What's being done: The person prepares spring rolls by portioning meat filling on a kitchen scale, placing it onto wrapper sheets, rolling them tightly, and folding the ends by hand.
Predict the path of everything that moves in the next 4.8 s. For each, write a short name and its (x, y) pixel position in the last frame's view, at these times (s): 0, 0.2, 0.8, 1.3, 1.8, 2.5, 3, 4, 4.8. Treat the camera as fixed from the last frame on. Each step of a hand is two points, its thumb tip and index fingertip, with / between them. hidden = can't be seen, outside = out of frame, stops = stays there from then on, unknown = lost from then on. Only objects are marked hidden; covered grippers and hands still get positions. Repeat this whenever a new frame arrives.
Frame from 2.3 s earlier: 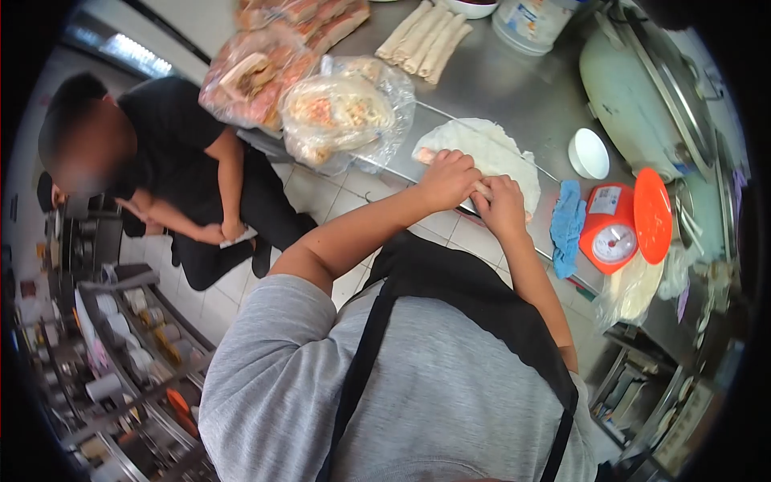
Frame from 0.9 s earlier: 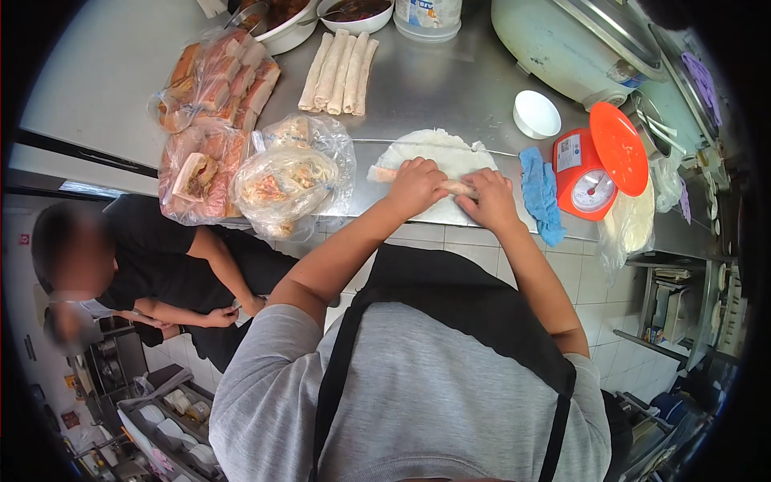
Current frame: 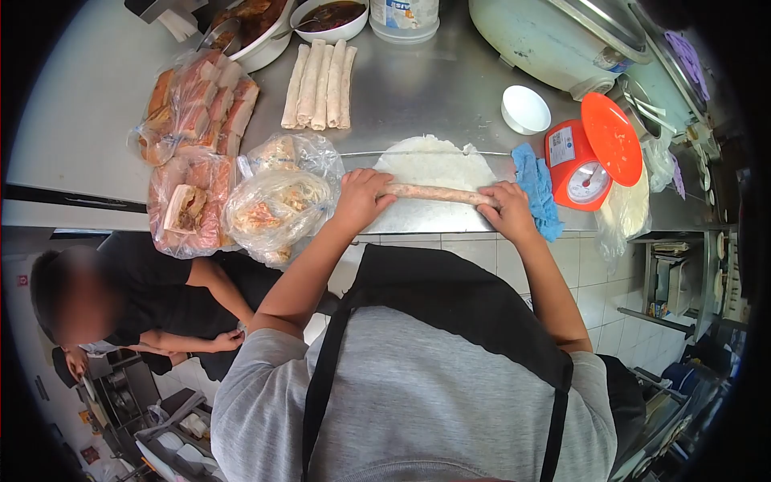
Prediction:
spring roll (white wrapper with meat filling): (435, 193) (434, 192) (443, 186) (444, 187) (443, 186) (437, 190) (442, 185) (442, 172) (438, 172)
left hand: (392, 198)/(390, 183) (390, 196)/(387, 183) (389, 183)/(381, 179) (387, 182)/(380, 178) (388, 183)/(381, 179) (435, 203)/(439, 188) (414, 193)/(412, 183) (437, 182)/(443, 168) (444, 183)/(443, 167)
right hand: (482, 207)/(485, 195) (485, 205)/(487, 196) (492, 195)/(493, 183) (491, 197)/(492, 185) (491, 201)/(495, 186) (451, 200)/(451, 187) (478, 199)/(479, 185) (454, 183)/(453, 167) (499, 167)/(482, 156)

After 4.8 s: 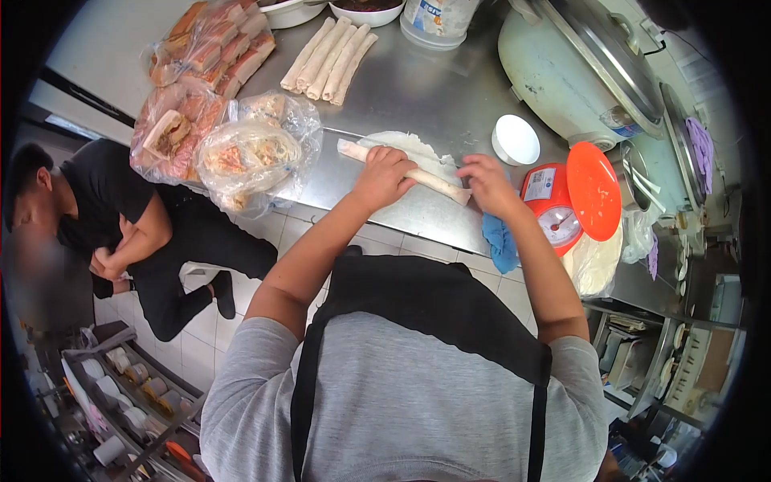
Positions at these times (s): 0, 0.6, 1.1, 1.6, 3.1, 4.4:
spring roll (white wrapper with meat filling): (410, 170) (407, 170) (400, 169) (393, 165) (374, 156) (386, 162)
left hand: (411, 183)/(416, 167) (412, 183)/(415, 169) (367, 164)/(368, 145) (363, 160)/(361, 144) stops
right hand: (471, 185)/(457, 169) (465, 178)/(436, 165) (470, 156)/(476, 139) (428, 189)/(430, 159) (373, 173)/(373, 140) (399, 172)/(412, 135)

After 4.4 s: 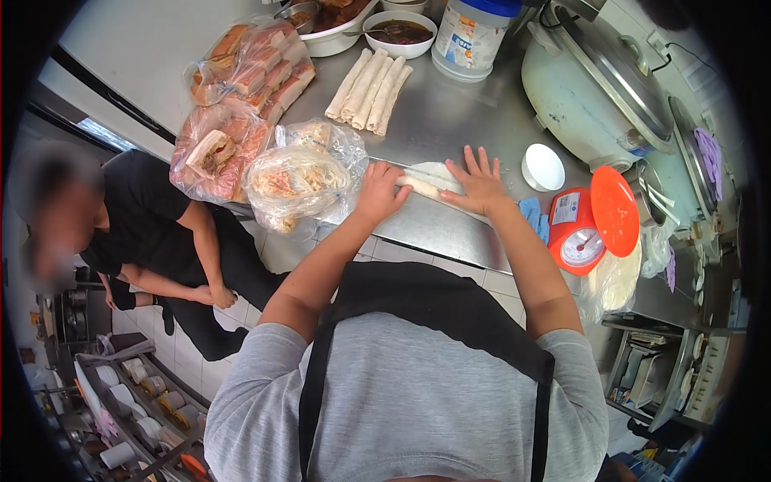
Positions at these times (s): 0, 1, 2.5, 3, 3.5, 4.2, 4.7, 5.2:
spring roll (white wrapper with meat filling): (429, 190) (456, 190) (454, 173) (451, 194) (472, 159) (484, 145) (483, 151) (482, 155)
left hand: (407, 189)/(401, 175) (434, 177)/(432, 176) (443, 178)/(447, 168) (445, 173)/(450, 182) (500, 136)/(499, 139) (497, 146)/(498, 134) (498, 157)/(494, 146) (508, 160)/(502, 156)
right hand: (441, 200)/(451, 165) (494, 197)/(493, 193) (457, 185)/(461, 170) (448, 197)/(450, 194) (510, 160)/(500, 127) (500, 146)/(502, 138) (502, 151)/(501, 143) (514, 163)/(497, 149)

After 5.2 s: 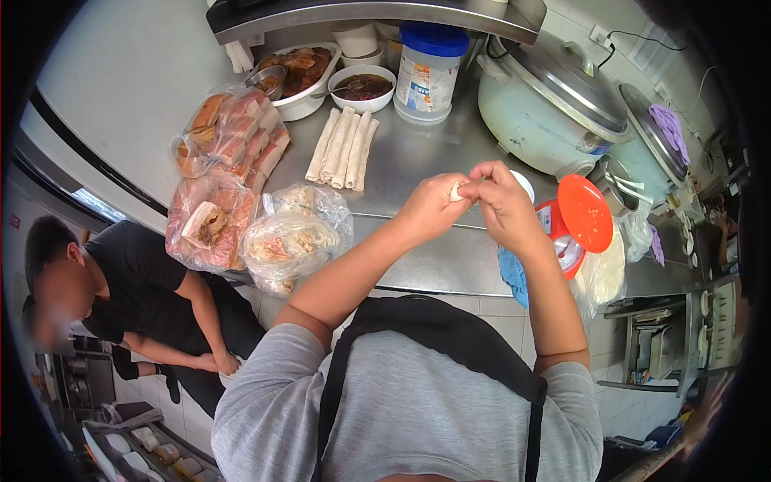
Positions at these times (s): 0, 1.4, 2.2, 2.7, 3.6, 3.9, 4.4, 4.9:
spring roll (white wrapper with meat filling): (453, 198) (463, 198) (450, 202) (449, 202) (455, 216) (454, 218) (448, 218) (446, 218)
left hand: (476, 197)/(470, 195) (367, 190)/(450, 194) (470, 203)/(472, 195) (470, 202)/(469, 195) (477, 216)/(472, 213) (475, 221)/(472, 217) stops
right hand: (481, 199)/(464, 191) (516, 165)/(509, 143) (481, 215)/(464, 192) (479, 218)/(464, 191) (489, 217)/(478, 200) (477, 212)/(478, 202) (487, 215)/(470, 207) (485, 214)/(466, 207)

